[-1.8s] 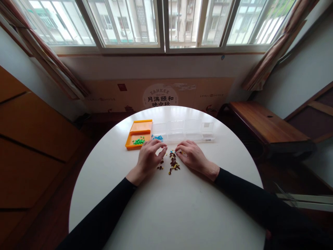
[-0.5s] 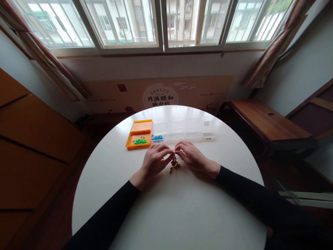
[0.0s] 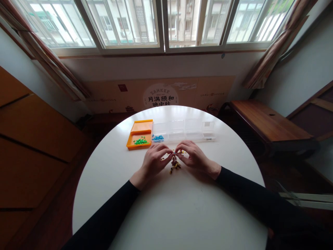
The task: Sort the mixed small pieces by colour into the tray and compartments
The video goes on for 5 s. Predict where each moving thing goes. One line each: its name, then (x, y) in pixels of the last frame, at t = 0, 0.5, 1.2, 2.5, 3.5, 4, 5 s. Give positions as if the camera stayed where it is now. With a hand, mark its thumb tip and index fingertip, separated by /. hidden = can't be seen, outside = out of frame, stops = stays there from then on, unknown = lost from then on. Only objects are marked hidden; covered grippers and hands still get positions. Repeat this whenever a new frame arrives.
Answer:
left hand: (173, 154)/(172, 154) (172, 154)/(172, 154) (172, 154)/(173, 154) (166, 148)/(167, 150) (168, 151)/(168, 153) (170, 152)/(170, 153) (171, 153)/(172, 153)

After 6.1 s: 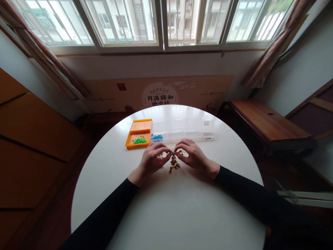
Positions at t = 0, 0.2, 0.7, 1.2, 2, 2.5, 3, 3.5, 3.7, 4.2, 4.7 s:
small blue piece: (173, 152) (168, 146) (158, 134) hidden hidden hidden hidden hidden hidden hidden hidden
left hand: (171, 153)/(170, 153) (166, 146)/(166, 147) (158, 134)/(157, 135) (164, 152)/(165, 153) (158, 157)/(161, 154) (160, 157)/(162, 155) (163, 155)/(165, 153) (168, 156)/(169, 154) (168, 156)/(168, 155) (168, 156)/(168, 154) (172, 155)/(172, 154)
right hand: (175, 154)/(175, 153) (177, 152)/(176, 149) (179, 149)/(178, 146) (186, 152)/(182, 150) (182, 151)/(181, 152) (181, 151)/(181, 153) (179, 152)/(180, 153) (179, 153)/(179, 154) (178, 152)/(179, 155) (180, 153)/(179, 154) (176, 152)/(176, 152)

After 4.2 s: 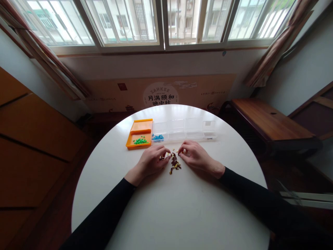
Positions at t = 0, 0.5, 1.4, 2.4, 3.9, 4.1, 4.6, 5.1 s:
small brown piece: hidden (175, 153) (174, 153) (176, 139) stops
small brown piece: hidden hidden hidden hidden (172, 154) (172, 153) (172, 154) (183, 134)
left hand: (169, 156)/(169, 155) (173, 155)/(173, 154) (172, 154)/(172, 154) (160, 154)/(163, 154) (171, 154)/(170, 157) (171, 155)/(170, 156) (171, 155)/(171, 155) (163, 152)/(163, 153)
right hand: (181, 154)/(180, 155) (177, 153)/(177, 153) (176, 154)/(176, 153) (183, 144)/(181, 146) (175, 156)/(174, 155) (175, 155)/(174, 155) (174, 154)/(174, 155) (185, 135)/(185, 136)

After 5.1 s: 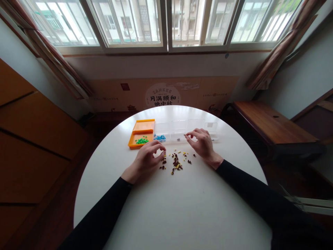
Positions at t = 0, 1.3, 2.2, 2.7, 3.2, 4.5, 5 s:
left hand: (165, 152)/(165, 153) (167, 154)/(167, 156) (175, 153)/(174, 152) (175, 154)/(174, 153) (173, 154)/(175, 152) (164, 152)/(164, 152) (165, 149)/(165, 151)
right hand: (187, 136)/(186, 137) (183, 143)/(182, 144) (177, 154)/(176, 152) (176, 155)/(177, 153) (177, 153)/(177, 152) (183, 145)/(180, 146) (183, 146)/(180, 147)

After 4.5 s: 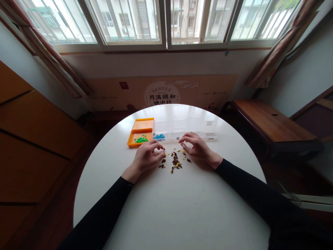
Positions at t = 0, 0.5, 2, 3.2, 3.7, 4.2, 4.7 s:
left hand: (164, 151)/(163, 151) (164, 148)/(164, 150) (162, 151)/(164, 150) (160, 154)/(163, 154) (162, 153)/(163, 155) (165, 149)/(166, 149) (172, 150)/(170, 151)
right hand: (182, 144)/(180, 145) (182, 145)/(179, 146) (178, 146)/(178, 148) (183, 138)/(185, 142) (183, 138)/(186, 143) (180, 143)/(182, 146) (175, 152)/(175, 152)

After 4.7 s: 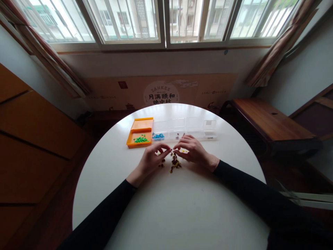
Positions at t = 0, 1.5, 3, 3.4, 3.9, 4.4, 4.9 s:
left hand: (171, 150)/(170, 150) (163, 150)/(163, 151) (162, 157)/(166, 156) (163, 156)/(164, 157) (164, 157)/(166, 157) (165, 155)/(165, 158) (167, 151)/(167, 153)
right hand: (174, 152)/(175, 152) (180, 142)/(180, 143) (183, 138)/(188, 146) (183, 138)/(187, 146) (183, 138)/(186, 146) (183, 138)/(186, 146) (174, 154)/(174, 154)

